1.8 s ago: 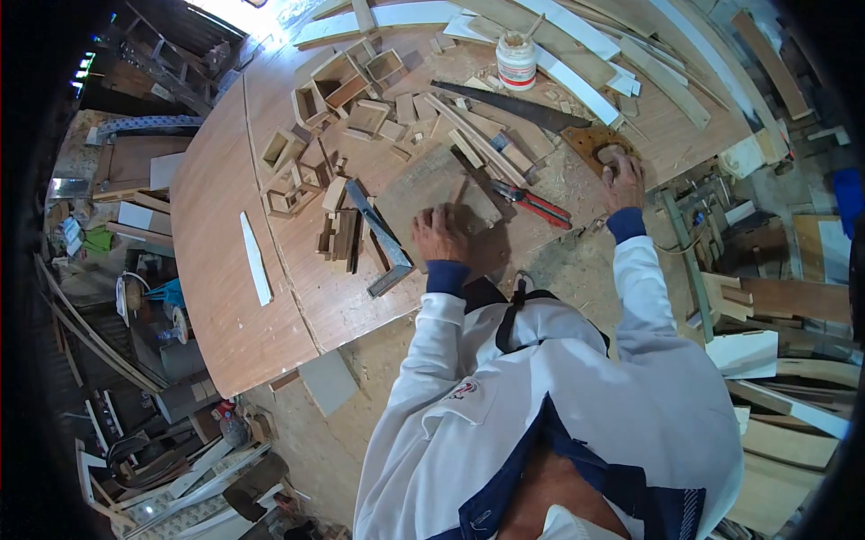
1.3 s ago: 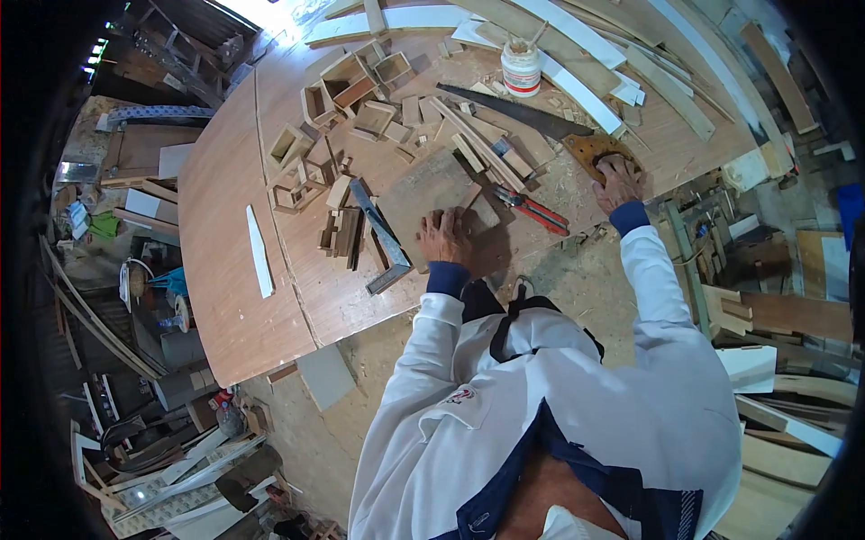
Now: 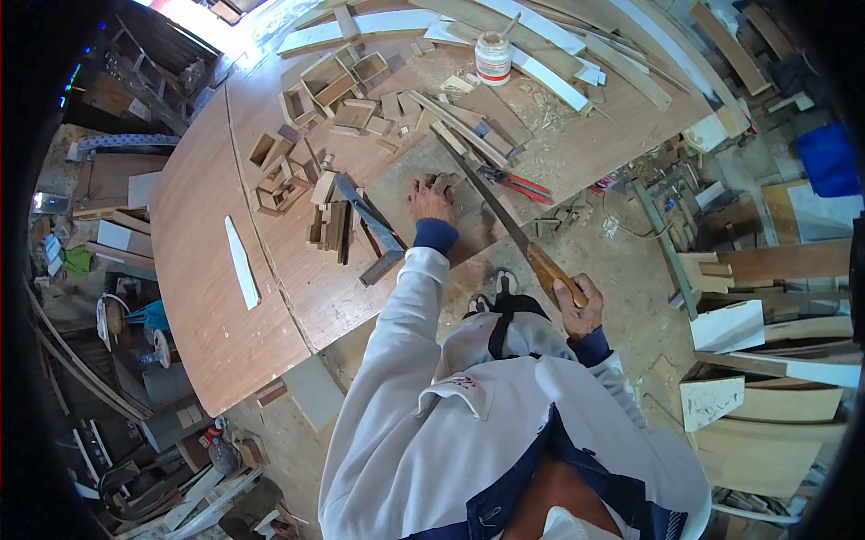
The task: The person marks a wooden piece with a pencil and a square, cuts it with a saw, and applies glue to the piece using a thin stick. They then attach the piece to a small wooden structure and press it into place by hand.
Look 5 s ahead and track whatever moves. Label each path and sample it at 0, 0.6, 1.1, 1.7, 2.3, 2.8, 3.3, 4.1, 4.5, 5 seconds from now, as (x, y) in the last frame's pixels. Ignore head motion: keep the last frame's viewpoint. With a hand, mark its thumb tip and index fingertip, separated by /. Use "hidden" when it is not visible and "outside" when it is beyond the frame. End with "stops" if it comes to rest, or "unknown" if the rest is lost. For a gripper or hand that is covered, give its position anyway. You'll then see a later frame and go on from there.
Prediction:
hand saw with wooden handle: (516, 235) (513, 247) (528, 244) (531, 250) (516, 259) (525, 258) stops
small wooden strip: (456, 184) (455, 181) (459, 171) (464, 159) (457, 174) stops
left hand: (449, 192)/(447, 181) (449, 203)/(442, 174) (464, 177)/(456, 153) (458, 182)/(462, 168) (452, 193)/(450, 180) (454, 194)/(466, 179) stops
right hand: (559, 283)/(568, 292) (553, 301)/(563, 310) (565, 306)/(571, 318) (564, 313)/(572, 325) (550, 317)/(563, 323) (557, 318)/(565, 294) (562, 317)/(569, 291) stops

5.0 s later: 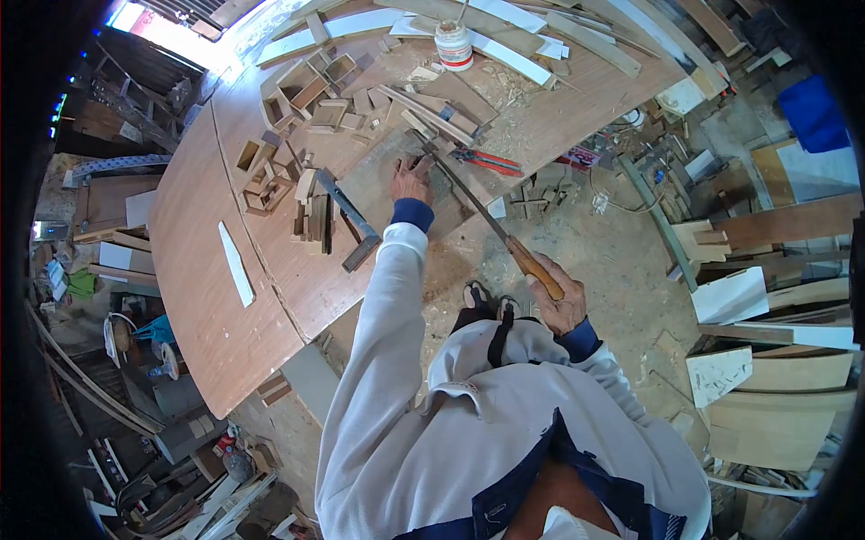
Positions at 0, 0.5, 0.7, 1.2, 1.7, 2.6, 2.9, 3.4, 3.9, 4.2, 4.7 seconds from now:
right hand: (534, 280)/(538, 254) (532, 284)/(537, 256) (532, 282)/(537, 254) (531, 281)/(536, 253) (537, 280)/(539, 252) (538, 279)/(539, 249) (536, 279)/(538, 249) (531, 271)/(533, 240) (535, 278)/(537, 246) (526, 265)/(528, 236) (530, 276)/(530, 245)

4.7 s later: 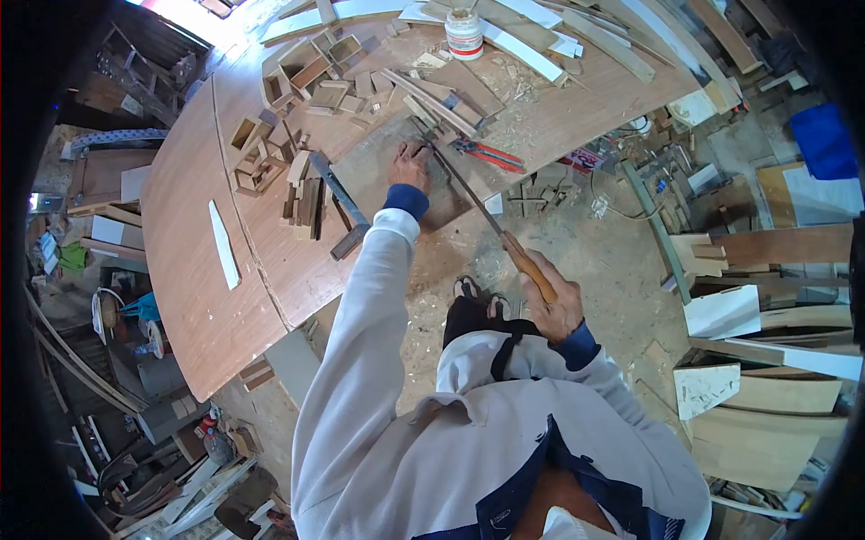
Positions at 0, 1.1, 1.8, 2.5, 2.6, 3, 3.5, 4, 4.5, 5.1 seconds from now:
hand saw with wooden handle: (491, 220) (474, 200) (475, 200) (477, 199) (476, 198) (490, 217) (479, 201) (481, 202) (496, 219) (480, 201)
right hand: (526, 278)/(529, 246) (511, 252)/(516, 224) (510, 254)/(516, 225) (512, 254)/(515, 225) (511, 254)/(515, 222) (529, 277)/(531, 246) (514, 257)/(517, 226) (520, 260)/(523, 230) (533, 279)/(538, 247) (521, 260)/(523, 231)

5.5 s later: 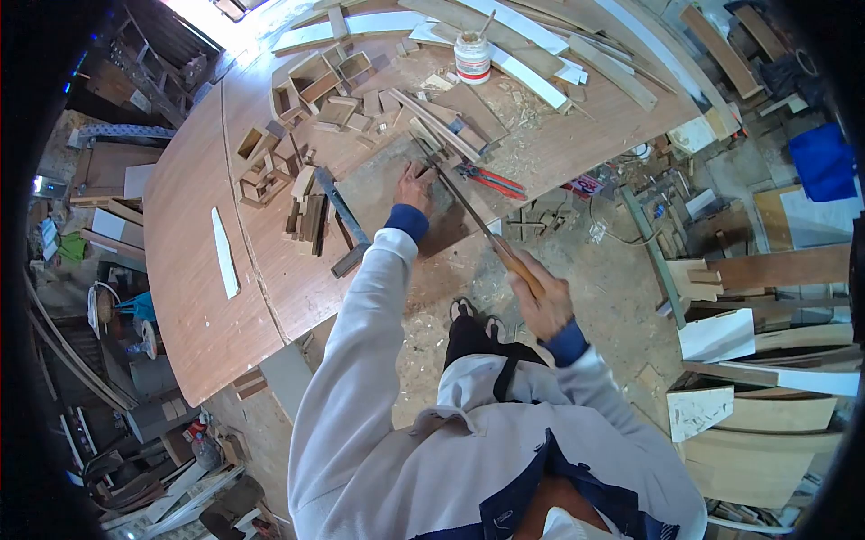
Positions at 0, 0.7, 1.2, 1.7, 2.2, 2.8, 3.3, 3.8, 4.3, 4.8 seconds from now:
hand saw with wooden handle: (480, 223) (487, 233) (478, 218) (497, 247) (478, 219) (500, 252) (478, 222) (494, 243) (491, 238) (478, 217)
right hand: (519, 279)/(522, 251) (526, 292)/(527, 263) (515, 274)/(517, 244) (533, 307)/(535, 276) (519, 279)/(521, 249) (534, 310)/(539, 281) (519, 283)/(519, 253) (528, 297)/(530, 270) (528, 292)/(530, 262) (515, 275)/(518, 248)

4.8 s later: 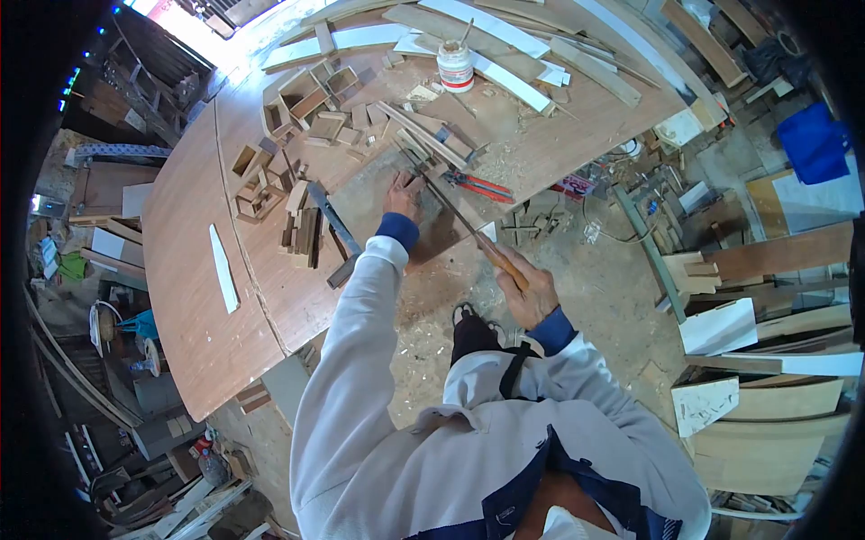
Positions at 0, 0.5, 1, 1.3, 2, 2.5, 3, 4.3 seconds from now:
hand saw with wooden handle: (465, 223) (477, 243) (479, 245) (476, 240) (468, 233) (476, 243) (486, 248) (472, 236)
right hand: (503, 277)/(505, 251) (521, 298)/(518, 270) (525, 303)/(523, 275) (520, 297)/(520, 270) (512, 291)/(512, 265) (519, 300)/(520, 270) (529, 308)/(531, 282) (517, 289)/(518, 264)

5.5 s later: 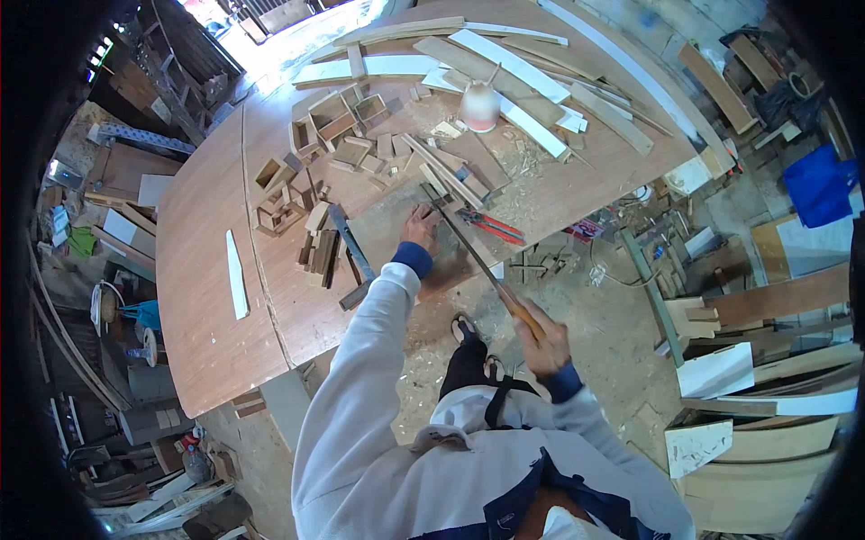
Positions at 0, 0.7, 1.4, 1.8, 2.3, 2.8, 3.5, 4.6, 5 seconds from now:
hand saw with wooden handle: (488, 271) (508, 246) (497, 184) (493, 176) stops
small wooden strip: (438, 204) (450, 202) hidden hidden (452, 195) (428, 214) hidden (412, 243) (412, 243)
red utility knife: (495, 227) (495, 227) (495, 227) (495, 227) hidden hidden (474, 219) (429, 247) (436, 253)
left hand: (433, 229)/(438, 222) (431, 225)/(425, 200) (456, 213)/(450, 187) (458, 202)/(446, 173) (446, 197)/(443, 183) (421, 217)/(423, 213) (404, 240)/(401, 237) (406, 246)/(406, 240) (408, 245)/(408, 239)
right hand: (520, 321)/(522, 298) (535, 302)/(536, 271) (523, 244)/(518, 215) (520, 237)/(516, 211) (476, 192)/(471, 192) (448, 199)/(438, 203) (485, 231)/(489, 218) (441, 266)/(428, 237) (451, 281)/(437, 246)

